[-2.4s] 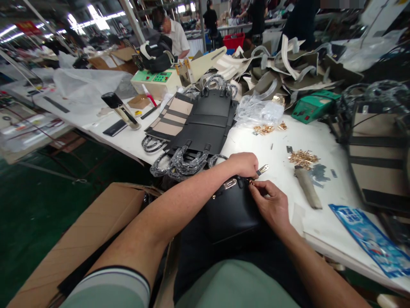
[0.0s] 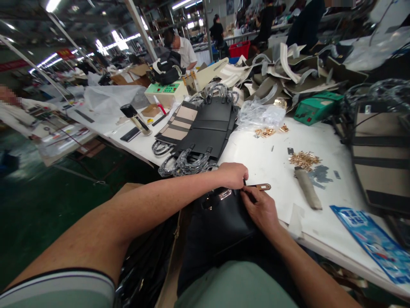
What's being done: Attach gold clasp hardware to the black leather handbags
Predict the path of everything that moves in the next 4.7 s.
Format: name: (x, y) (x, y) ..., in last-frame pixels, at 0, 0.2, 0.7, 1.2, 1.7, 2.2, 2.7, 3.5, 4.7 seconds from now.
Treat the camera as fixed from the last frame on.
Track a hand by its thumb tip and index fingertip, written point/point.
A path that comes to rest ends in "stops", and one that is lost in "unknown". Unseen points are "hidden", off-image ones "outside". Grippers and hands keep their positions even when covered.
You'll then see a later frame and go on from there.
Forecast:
black leather handbag: (228, 217) (228, 217) (236, 210) (248, 195) (244, 196) (244, 200) stops
gold clasp: hidden hidden hidden hidden (307, 163) (245, 180) stops
left hand: (240, 186)/(246, 180) (240, 183)/(248, 178) (253, 172)/(265, 169) (255, 206)/(258, 195) (254, 216)/(255, 190) (249, 187)/(249, 175) (244, 182)/(244, 176) (248, 184)/(246, 180) (247, 186)/(246, 181)
right hand: (244, 193)/(240, 188) (244, 192)/(239, 188) (258, 190)/(258, 182) (263, 178)/(260, 171) (306, 166)/(304, 167) (248, 180)/(248, 181) (250, 179)/(249, 181) (249, 183)/(249, 186) (249, 183)/(247, 181)

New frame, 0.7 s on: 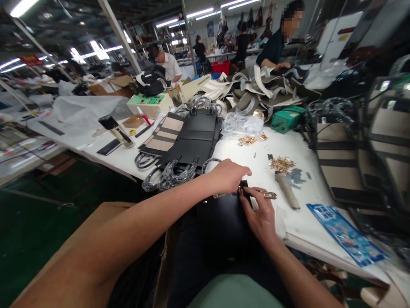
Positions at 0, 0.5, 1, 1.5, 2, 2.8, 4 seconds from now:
black leather handbag: (225, 218) (236, 202) (233, 204) (233, 208) stops
gold clasp: hidden hidden (285, 168) (233, 188) stops
left hand: (240, 179)/(250, 176) (243, 213)/(245, 201) (243, 223)/(242, 197) (236, 195)/(236, 182) (232, 189)/(231, 184) (235, 191)/(234, 187) (235, 193)/(234, 188)
right hand: (245, 196)/(244, 189) (249, 184)/(246, 177) (285, 170)/(284, 171) (235, 187)/(235, 188) (237, 187)/(236, 188) (236, 190)/(237, 193) (236, 190)/(234, 188)

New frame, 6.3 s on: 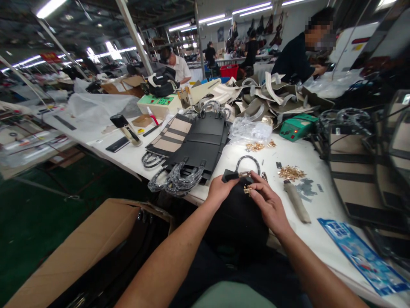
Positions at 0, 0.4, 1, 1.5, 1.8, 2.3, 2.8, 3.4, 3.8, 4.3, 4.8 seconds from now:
black leather handbag: (238, 210) (240, 210) (239, 213) (236, 211) (236, 212) (236, 213) (237, 214) (238, 216) stops
gold clasp: (247, 190) (262, 180) (251, 190) (245, 189) (244, 189) (245, 188) (246, 190) stops
left hand: (240, 179)/(236, 180) (227, 176)/(238, 185) (225, 177)/(240, 186) (224, 177)/(240, 187) (223, 176)/(240, 186) (224, 177)/(240, 186) (225, 178)/(240, 187) stops
right hand: (251, 192)/(248, 191) (263, 183)/(262, 179) (253, 192)/(248, 186) (246, 190)/(242, 186) (247, 192)/(241, 185) (247, 193)/(241, 186) (247, 193)/(243, 189) (246, 193)/(244, 190) (243, 194)/(242, 192) stops

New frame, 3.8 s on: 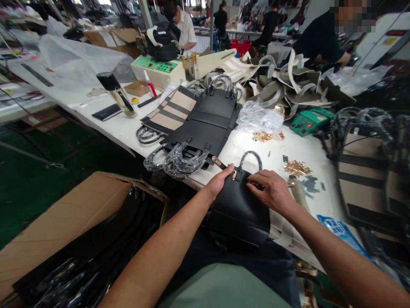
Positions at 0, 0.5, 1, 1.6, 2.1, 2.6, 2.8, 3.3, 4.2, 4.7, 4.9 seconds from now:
black leather handbag: (241, 205) (240, 207) (242, 208) (241, 207) (241, 205) (244, 207) (247, 212) (249, 224) (238, 213) stops
gold clasp: (249, 181) (248, 181) (249, 181) (248, 182) (247, 181) (250, 182) (253, 187) (253, 195) (238, 188) stops
left hand: (233, 167)/(248, 178) (233, 167)/(248, 179) (234, 168)/(247, 179) (234, 167)/(248, 178) (232, 167)/(247, 178) (231, 167)/(248, 177) (231, 171)/(253, 183) (223, 176)/(247, 181) (225, 180)/(229, 186) (233, 196)/(240, 189) (235, 198)/(240, 189)
right hand: (249, 184)/(247, 181) (248, 183)/(248, 181) (249, 182)/(248, 182) (250, 184)/(247, 182) (251, 184)/(246, 183) (259, 182)/(254, 172) (261, 187)/(270, 164) (280, 200)/(289, 179) (243, 192)/(240, 190) (249, 193)/(244, 190) (287, 186)/(286, 178)

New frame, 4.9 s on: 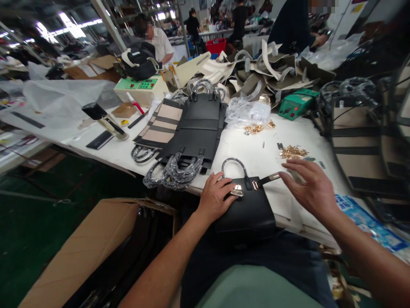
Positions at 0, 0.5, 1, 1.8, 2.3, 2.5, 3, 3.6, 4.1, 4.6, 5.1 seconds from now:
black leather handbag: (243, 210) (241, 205) (234, 207) (234, 202) (233, 202) (234, 205) (242, 212) (247, 214) (246, 210) (243, 211) (239, 207)
gold clasp: (238, 187) (237, 185) (235, 185) (235, 184) (235, 183) (234, 184) (239, 191) (244, 194) (241, 190) stops
tape-wrapped hand tool: (296, 174) (300, 180) (254, 202) (254, 202) (255, 202) (261, 203) (298, 181) (298, 181) (298, 181) (294, 176) (255, 203)
left hand: (237, 196)/(240, 187) (234, 195)/(242, 186) (234, 195)/(239, 186) (233, 193)/(238, 186) (233, 192)/(237, 185) (229, 190)/(232, 184) (212, 187)/(215, 182) (208, 191)/(209, 182) (233, 196)/(239, 191) (235, 194)/(233, 188) (231, 195)/(236, 188)
right hand: (283, 174)/(282, 166) (296, 183)/(297, 174) (248, 201)/(247, 193) (248, 200)/(244, 190) (247, 199)/(245, 190) (255, 205)/(254, 195) (260, 196)/(267, 172) (265, 191)/(263, 179) (262, 186)/(258, 178) (289, 179)/(295, 168) (256, 212)/(252, 194)

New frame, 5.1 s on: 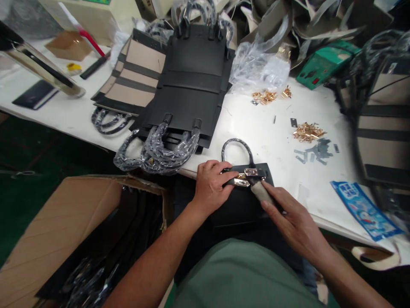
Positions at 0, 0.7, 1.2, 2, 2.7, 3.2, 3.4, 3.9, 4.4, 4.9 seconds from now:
black leather handbag: (242, 197) (240, 195) (239, 194) (241, 196) (239, 196) (238, 196) (238, 196) (238, 197) (251, 207) (259, 231)
gold clasp: (242, 175) (241, 174) (240, 174) (242, 175) (241, 174) (241, 175) (241, 175) (240, 174) (246, 181) (256, 208)
tape-wrapped hand tool: (263, 194) (259, 193) (259, 192) (278, 193) (259, 190) (259, 191) (259, 191) (263, 194) (327, 164) (327, 164)
left hand: (233, 182)/(239, 174) (232, 181)/(241, 175) (234, 181)/(240, 174) (235, 180)/(242, 176) (235, 181)/(242, 179) (235, 181)/(241, 179) (235, 181)/(242, 179) (234, 181)/(241, 179) (224, 187)/(228, 176) (239, 217)/(230, 193)
right hand: (265, 206)/(260, 183) (262, 198)/(256, 184) (258, 194)/(253, 181) (276, 179)/(273, 168) (260, 196)/(253, 178) (259, 194)/(253, 177) (258, 194)/(254, 177) (262, 199)/(257, 182) (264, 187)/(281, 150) (272, 204)/(268, 187)

